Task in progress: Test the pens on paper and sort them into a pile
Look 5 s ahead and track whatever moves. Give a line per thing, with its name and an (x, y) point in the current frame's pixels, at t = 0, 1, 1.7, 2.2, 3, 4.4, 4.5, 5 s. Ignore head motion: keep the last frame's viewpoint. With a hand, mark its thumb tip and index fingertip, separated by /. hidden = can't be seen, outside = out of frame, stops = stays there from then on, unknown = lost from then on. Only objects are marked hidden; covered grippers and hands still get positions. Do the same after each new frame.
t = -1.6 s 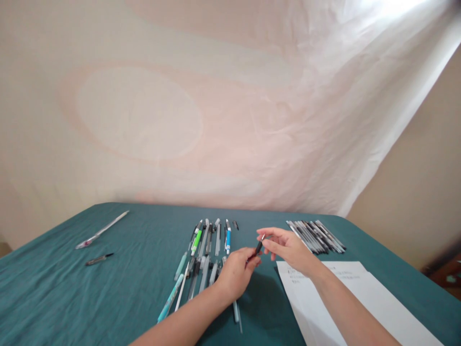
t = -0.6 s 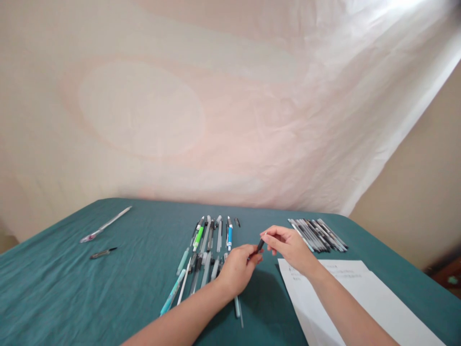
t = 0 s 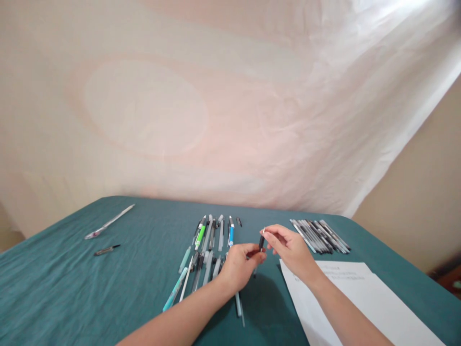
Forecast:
clear pen with black grip: (259, 252) (317, 249) (339, 273) (338, 274) (338, 275) (325, 267) (315, 264) (292, 277)
left hand: (264, 254)/(267, 259) outside/(305, 307) outside/(311, 309) (314, 345)/(312, 307) unknown
right hand: (268, 235)/(262, 232) (301, 250)/(297, 244) (318, 270)/(321, 279) (318, 272)/(320, 279) (319, 271)/(322, 280) (307, 260)/(300, 260) (299, 257)/(289, 253) (281, 267)/(274, 261)

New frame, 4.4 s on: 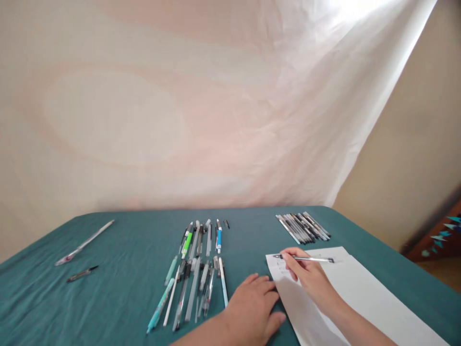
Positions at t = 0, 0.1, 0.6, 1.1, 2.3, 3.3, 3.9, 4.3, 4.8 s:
clear pen with black grip: (303, 259) (295, 258) (277, 269) (278, 263) (262, 269) (266, 271) (262, 269) (254, 251) (259, 245)
pen cap with black clip: (227, 224) (227, 224) (233, 224) (239, 225) (243, 245) (246, 246) (244, 244) (230, 234) (235, 237)
left hand: (284, 316)/(283, 298) (265, 280)/(265, 280) (232, 217)/(229, 219) (241, 223)/(243, 222) (244, 241)/(242, 241) (251, 248)/(245, 241) (253, 249)/(245, 240) (239, 237)/(230, 230) (243, 240)/(236, 232)
right hand: (287, 255)/(282, 255) (279, 253)/(272, 250) (263, 264)/(258, 259) (270, 271)/(260, 255) (265, 278)/(257, 269) (264, 278)/(252, 270) (262, 276)/(251, 267) (266, 268)/(261, 262) (276, 253)/(273, 257)

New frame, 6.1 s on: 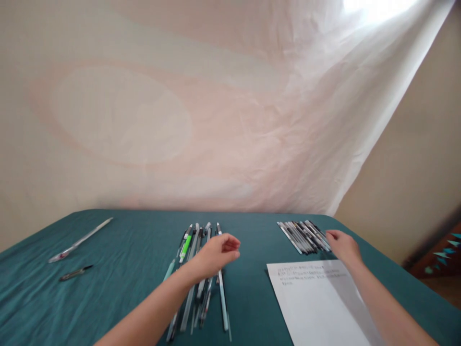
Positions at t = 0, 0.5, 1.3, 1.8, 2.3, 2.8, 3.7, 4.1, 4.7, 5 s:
white and pale blue pen: (223, 299) (223, 299) (239, 279) (247, 276) (240, 263) (237, 267) stops
thin pen refill: (228, 314) (228, 314) (257, 307) (275, 313) (246, 288) (215, 231) (224, 238) (227, 240) (229, 238) (229, 237)
left hand: (240, 256)/(242, 249) (216, 252)/(219, 248) (223, 277)/(223, 270) (239, 279)/(239, 284) (239, 258)/(240, 264) (209, 219)/(210, 223) (223, 230)/(225, 235) (225, 242)/(225, 246) (216, 280)/(221, 281) (219, 280)/(223, 283)
right hand: (327, 235)/(325, 234) (232, 291)/(236, 290) (245, 280)/(249, 281) (254, 278)/(255, 281) (240, 264)/(242, 269) (240, 266)/(238, 270) (239, 271)/(234, 272) (238, 269)/(234, 269) stops

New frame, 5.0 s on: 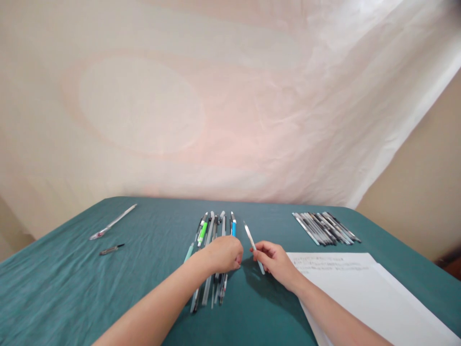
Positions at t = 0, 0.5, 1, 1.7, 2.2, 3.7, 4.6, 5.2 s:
left hand: (236, 263)/(240, 266) (236, 241)/(238, 242) (228, 234)/(229, 235) (225, 238)/(229, 239) (231, 243)/(234, 244) (237, 235)/(238, 234) stops
right hand: (254, 252)/(251, 253) (256, 252)/(250, 247) (254, 257)/(247, 255) (253, 259)/(246, 260) (254, 257)/(249, 262) (258, 249)/(261, 247) (262, 241)/(259, 252) (261, 243)/(259, 249)

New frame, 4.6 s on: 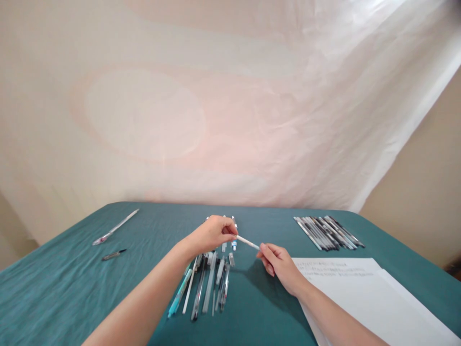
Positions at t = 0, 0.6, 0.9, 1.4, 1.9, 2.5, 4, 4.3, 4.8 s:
white and pale blue pen: (255, 246) (255, 246) (255, 246) (266, 234) (298, 231) (335, 262) (346, 272) stops
left hand: (236, 238)/(237, 238) (236, 238)/(236, 238) (237, 237)/(236, 238) (247, 238)/(245, 236) (296, 296)/(288, 269) outside/(320, 312) unknown
right hand: (262, 246)/(260, 257) (261, 249)/(260, 254) (262, 248)/(258, 257) (275, 238)/(271, 233) (286, 231)/(280, 231) (319, 261)/(321, 267) (326, 271)/(325, 277) (324, 271)/(324, 274) (326, 271)/(327, 277)

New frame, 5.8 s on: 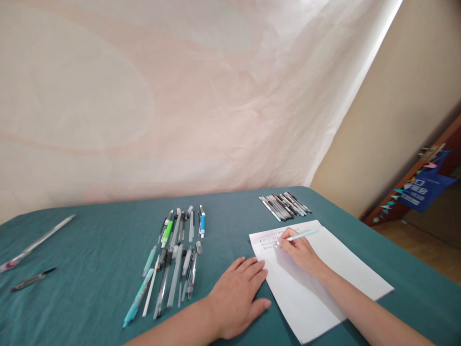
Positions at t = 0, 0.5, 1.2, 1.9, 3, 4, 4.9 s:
white and pale blue pen: (297, 236) (298, 237) (298, 237) (298, 237) (300, 236) (300, 237) (257, 262)
short translucent pen cap: (199, 247) (199, 247) (199, 247) (199, 247) (199, 247) (206, 243) (223, 241)
right hand: (282, 240)/(282, 245) (283, 241)/(283, 246) (283, 242)/(283, 246) (284, 242)/(285, 246) (283, 239)/(285, 246) (282, 240)/(284, 245) (252, 261)/(247, 264)

